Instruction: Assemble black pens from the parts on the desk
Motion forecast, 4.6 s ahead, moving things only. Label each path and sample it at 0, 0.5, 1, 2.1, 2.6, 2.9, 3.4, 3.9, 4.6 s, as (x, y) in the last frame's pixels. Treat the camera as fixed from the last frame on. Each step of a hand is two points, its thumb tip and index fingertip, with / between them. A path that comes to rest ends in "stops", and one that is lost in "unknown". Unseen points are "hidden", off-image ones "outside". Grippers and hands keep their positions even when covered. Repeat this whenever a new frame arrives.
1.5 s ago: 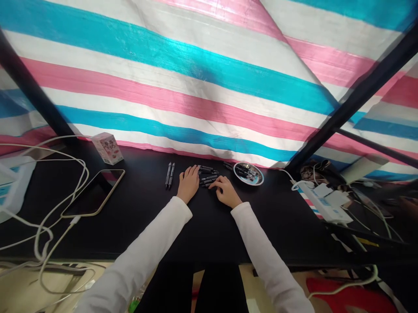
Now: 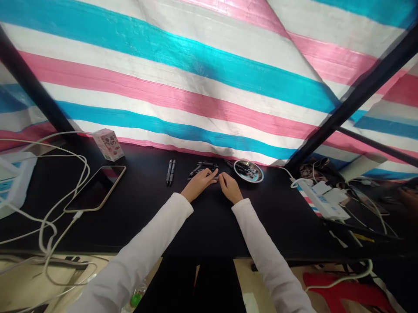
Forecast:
clear pen barrel: (216, 178) (217, 179) (219, 178) (217, 172) (210, 170) (214, 172) (210, 173) (202, 172) (208, 182)
left hand: (215, 181)/(220, 170) (216, 180)/(218, 178) (215, 176)/(219, 178) (214, 176)/(219, 166) (205, 169)/(206, 163) (212, 176)/(215, 168) (208, 175)/(209, 168) (197, 172)/(199, 169) (199, 184)/(203, 183)
right hand: (220, 177)/(218, 182) (222, 173)/(222, 186) (223, 173)/(223, 185) (218, 173)/(215, 182) (220, 172)/(212, 177) (217, 174)/(211, 180) (217, 176)/(210, 179) (228, 175)/(225, 175) (221, 181)/(219, 178)

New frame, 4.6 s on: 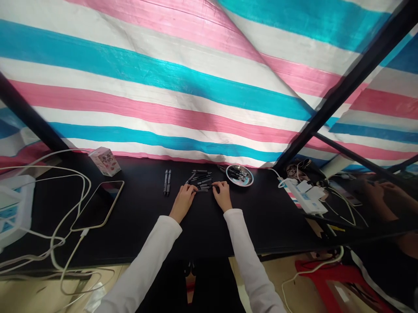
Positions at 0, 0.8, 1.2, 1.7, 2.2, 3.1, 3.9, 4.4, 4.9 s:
black pen with clear grey barrel: (169, 182) (167, 179) (187, 184) (206, 196) (199, 188) (202, 194) (199, 190) (199, 191) (198, 193)
left hand: (194, 192)/(198, 191) (169, 187)/(169, 185) (182, 193)/(181, 191) (208, 199)/(211, 197) (198, 191)/(199, 181) (197, 193)/(197, 199) (191, 188)/(192, 196) (193, 190)/(194, 193) (193, 190)/(192, 198)
right hand: (215, 187)/(212, 185) (210, 190)/(207, 189) (212, 186)/(206, 186) (213, 186)/(207, 191) (204, 191)/(201, 196) (211, 187)/(211, 195) (208, 191)/(207, 191) (205, 193)/(203, 192) (204, 193)/(205, 193)

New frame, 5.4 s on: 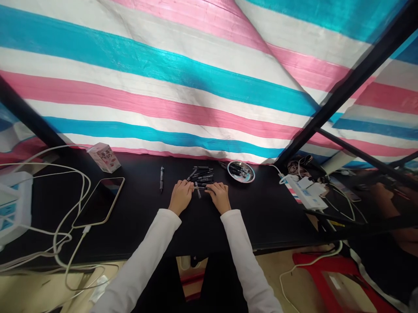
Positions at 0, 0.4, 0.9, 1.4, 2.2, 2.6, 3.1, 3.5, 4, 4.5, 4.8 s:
black pen with clear grey barrel: (199, 188) (188, 189) (194, 188) (198, 187) (198, 187) (199, 186) (195, 186) stops
black pen with clear grey barrel: (162, 179) (162, 179) (162, 179) (162, 179) (162, 179) (162, 179) (161, 176) (163, 176) (168, 175) (177, 175) (177, 174)
left hand: (193, 185)/(193, 191) (184, 185)/(184, 193) (199, 195)/(203, 187) (196, 189)/(198, 182) (195, 188)/(197, 188) (196, 190)/(198, 189) (177, 184)/(175, 178) (166, 182)/(160, 176) (164, 181)/(165, 181) (172, 182)/(173, 181) (171, 182)/(172, 180)
right hand: (206, 190)/(205, 187) (211, 187)/(211, 185) (212, 186)/(211, 184) (211, 187)/(209, 184) (222, 183)/(220, 180) (240, 174)/(238, 172) (245, 171)/(240, 170) (211, 191)/(208, 187) (210, 183)/(210, 182) (209, 183)/(210, 182) (233, 176)/(233, 176)

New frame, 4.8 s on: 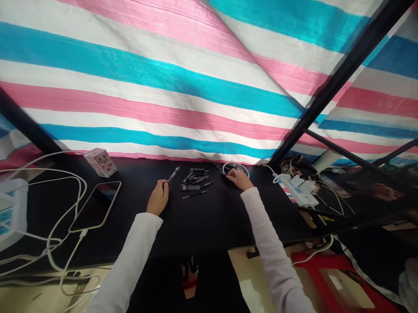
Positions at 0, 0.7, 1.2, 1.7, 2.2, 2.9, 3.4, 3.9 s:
black pen with clear grey barrel: (172, 177) (174, 177) (175, 177) (176, 177) (179, 181) (200, 190) (200, 187) (198, 191)
left hand: (167, 184)/(168, 183) (169, 185)/(170, 183) (170, 185)/(171, 184) (171, 185)/(172, 184) (174, 186)/(175, 184) (196, 191)/(198, 188) (199, 184)/(197, 193) (194, 190)/(193, 195)
right hand: (227, 177)/(228, 177) (239, 174)/(233, 174) (235, 175)/(232, 172) (241, 170)/(240, 170) (208, 178)/(208, 178) (209, 182)/(204, 192) (207, 185)/(208, 188) (206, 188)/(205, 192)

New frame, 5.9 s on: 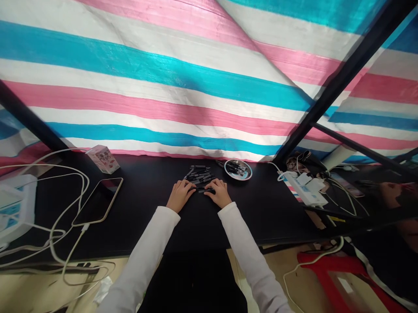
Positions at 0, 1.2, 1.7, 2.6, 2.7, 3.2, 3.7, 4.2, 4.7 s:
black pen with clear grey barrel: (199, 190) (182, 178) (176, 179) (206, 179) (208, 181) (214, 187) (212, 189) (213, 187) (211, 190)
left hand: (195, 189)/(196, 187) (183, 183)/(181, 179) (179, 182)/(175, 179) (208, 183)/(209, 174) (210, 186)/(212, 175) (215, 190)/(217, 186) (214, 186)/(213, 185) (212, 189)/(214, 189) (211, 192)/(210, 194)
right hand: (204, 192)/(206, 189) (199, 193)/(196, 187) (199, 193)/(195, 188) (211, 184)/(206, 179) (211, 183)/(207, 181) (222, 176)/(220, 176) (229, 175)/(227, 175) (220, 176)/(218, 177) (217, 178)/(215, 178)

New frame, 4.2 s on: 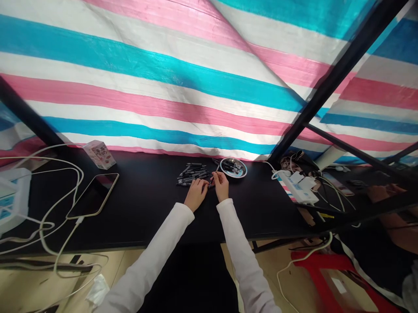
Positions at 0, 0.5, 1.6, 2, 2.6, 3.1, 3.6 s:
thin black pen refill: (215, 174) (211, 177) (234, 169) (225, 171) hidden hidden hidden
left hand: (207, 185)/(209, 186) (206, 189)/(205, 190) (197, 194)/(199, 192) (186, 187)/(189, 185) (188, 170)/(191, 164) (195, 170)/(199, 167) (189, 168)/(191, 166)
right hand: (215, 173)/(213, 173) (212, 174)/(210, 174) (236, 169)/(235, 169) (224, 171)/(222, 170) (217, 164)/(215, 160) (211, 166)/(207, 163) (200, 172)/(197, 168)

